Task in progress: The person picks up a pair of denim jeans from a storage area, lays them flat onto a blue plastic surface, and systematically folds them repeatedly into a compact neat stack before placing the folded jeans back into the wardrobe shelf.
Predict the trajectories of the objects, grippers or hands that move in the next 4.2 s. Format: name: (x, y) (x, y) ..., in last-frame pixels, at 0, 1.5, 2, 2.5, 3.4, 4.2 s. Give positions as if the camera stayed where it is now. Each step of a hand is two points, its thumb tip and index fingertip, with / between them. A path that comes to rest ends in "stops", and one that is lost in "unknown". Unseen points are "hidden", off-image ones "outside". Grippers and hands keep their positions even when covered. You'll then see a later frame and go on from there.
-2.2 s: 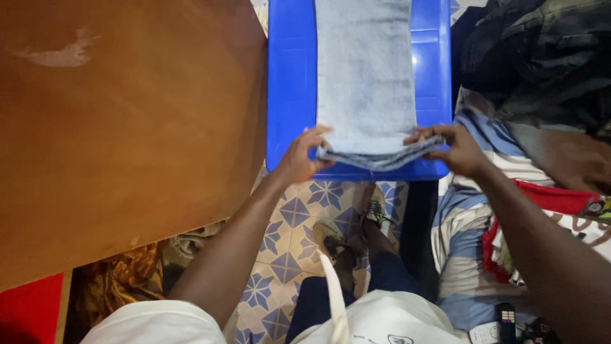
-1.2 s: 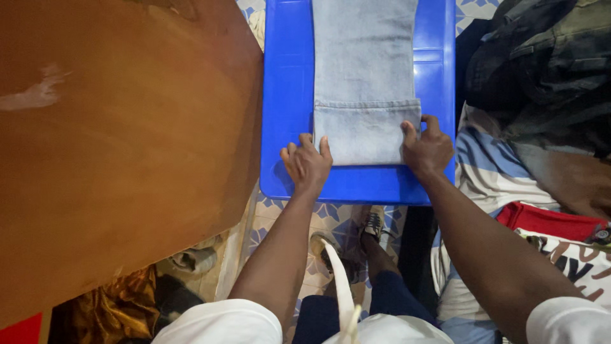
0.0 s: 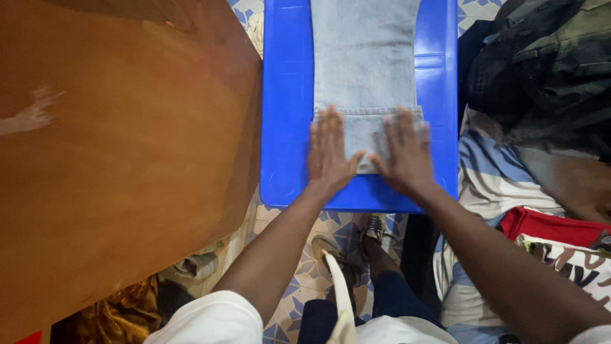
light blue denim jeans: (366, 82) (365, 69) (364, 67) (369, 71) (370, 104) (368, 117)
left hand: (361, 150)/(334, 113) (332, 144)/(330, 158) (331, 146)/(330, 157) (333, 149)/(332, 159) (335, 199)/(334, 197) (334, 200)/(328, 195)
right hand: (374, 155)/(392, 116) (399, 145)/(411, 155) (407, 147)/(409, 170) (416, 148)/(420, 173) (414, 198)/(420, 212) (388, 226)/(376, 199)

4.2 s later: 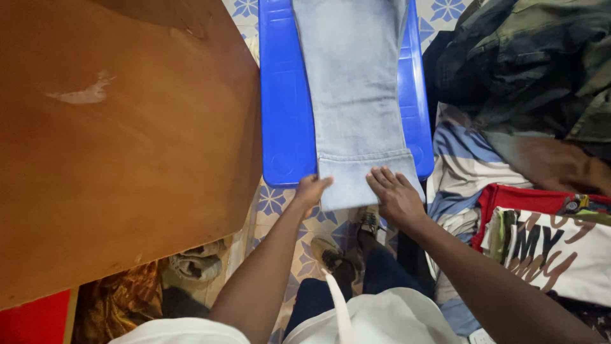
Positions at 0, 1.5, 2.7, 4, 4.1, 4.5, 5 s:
light blue denim jeans: (357, 100) (365, 59) (352, 61) (347, 52) (346, 54) (346, 54) (349, 61)
left hand: (333, 179)/(327, 177) (297, 75)/(346, 92) (329, 127)/(319, 132) (356, 82)/(328, 54) (356, 82)/(328, 54) (349, 81)/(327, 52) (354, 84)/(328, 55)
right hand: (383, 196)/(370, 172) (381, 65)/(390, 47) (344, 44)/(366, 32) (374, 54)/(400, 23) (375, 54)/(403, 23) (331, 111)/(353, 78) (370, 122)/(388, 92)

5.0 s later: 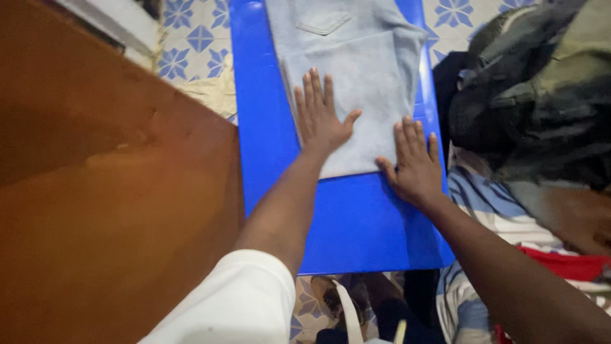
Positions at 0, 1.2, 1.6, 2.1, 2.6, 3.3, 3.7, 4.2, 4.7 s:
light blue denim jeans: (351, 88) (355, 89) (356, 94) (367, 132) (362, 158) (365, 176) stops
left hand: (357, 112)/(324, 76) (328, 150)/(309, 163) (323, 156)/(321, 165) (336, 217)/(332, 220) (326, 252)/(312, 252) (365, 155)/(342, 126) (365, 112)/(344, 78) (351, 104)/(330, 73) (353, 105)/(330, 73)
right hand: (377, 159)/(399, 123) (397, 134)/(421, 138) (396, 137)/(405, 155) (411, 207)/(416, 209) (403, 249)/(417, 252) (368, 150)/(387, 121) (358, 111)/(370, 70) (354, 102)/(364, 69) (336, 61)/(364, 26)

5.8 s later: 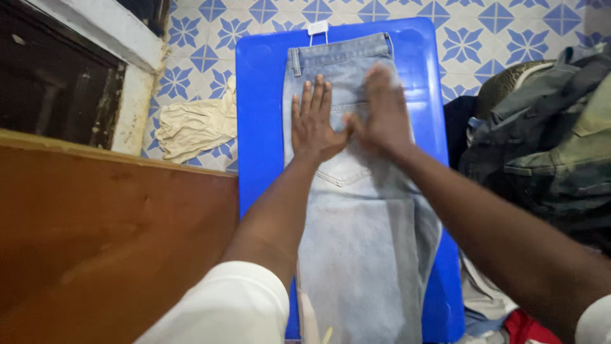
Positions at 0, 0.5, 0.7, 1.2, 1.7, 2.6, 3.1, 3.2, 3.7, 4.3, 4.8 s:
light blue denim jeans: (357, 191) (357, 191) (357, 191) (357, 191) (357, 191) (362, 197) (369, 220) (370, 224) (372, 198) (371, 169) (374, 172)
left hand: (353, 121)/(325, 81) (359, 127)/(324, 80) (371, 140)/(337, 103) (376, 237)/(349, 189) (323, 271)/(289, 247) (335, 272)/(345, 272) (307, 258)/(294, 224) (317, 261)/(314, 222) (339, 260)/(329, 239) (330, 237)/(321, 244) (325, 234)/(322, 249)
right hand: (349, 116)/(375, 73) (408, 141)/(438, 109) (430, 162)/(469, 134) (405, 212)/(431, 171) (422, 278)/(479, 253) (374, 317)/(376, 286) (438, 337)/(415, 322) outside/(420, 329) (422, 232)/(410, 206) (350, 114)/(348, 97) (333, 115)/(348, 99)

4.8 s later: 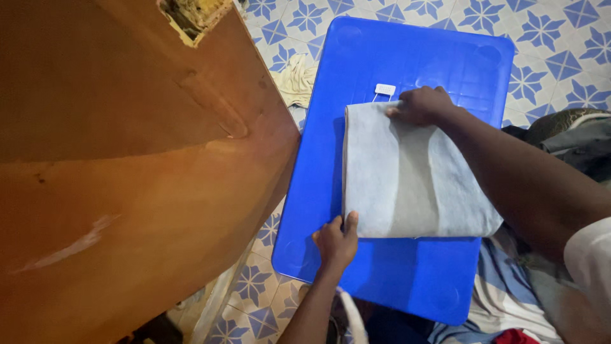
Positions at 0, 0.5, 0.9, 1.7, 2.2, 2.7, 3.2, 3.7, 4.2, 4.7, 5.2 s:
light blue denim jeans: (412, 172) (406, 174) (410, 171) (411, 168) (400, 167) (405, 161) (402, 164) (402, 164) (402, 164) (402, 164) (396, 165)
left hand: (355, 214)/(346, 228) (370, 217)/(344, 221) (362, 212)/(345, 220) (362, 192)/(355, 176) (393, 185)/(371, 147) (393, 184)/(372, 146) (395, 184)/(368, 146) (398, 161)/(355, 121) (388, 162)/(355, 121) (356, 209)/(334, 188) (352, 189)/(327, 189)
right hand: (388, 115)/(402, 105) (379, 114)/(399, 99) (345, 145)/(359, 111) (359, 218)/(362, 189) (419, 198)/(447, 169) (391, 173)/(415, 142) (390, 128)/(427, 95) (395, 132)/(431, 98) (396, 137)/(430, 102) (423, 195)/(460, 173) (427, 160)/(457, 156)

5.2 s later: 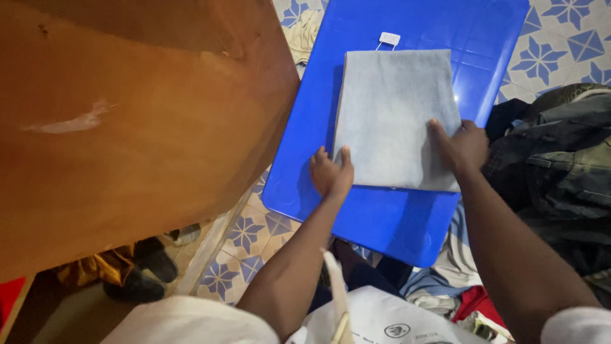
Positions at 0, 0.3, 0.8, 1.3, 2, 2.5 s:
light blue denim jeans: (396, 122) (399, 124) (387, 176) (330, 273) outside outside
left hand: (348, 147)/(323, 147) (353, 143)/(328, 152) (342, 190)/(338, 192) (284, 284)/(295, 274) outside outside
right hand: (430, 125)/(462, 125) (428, 123)/(443, 132) (415, 167)/(418, 169) (358, 231)/(359, 217) outside/(138, 315) outside

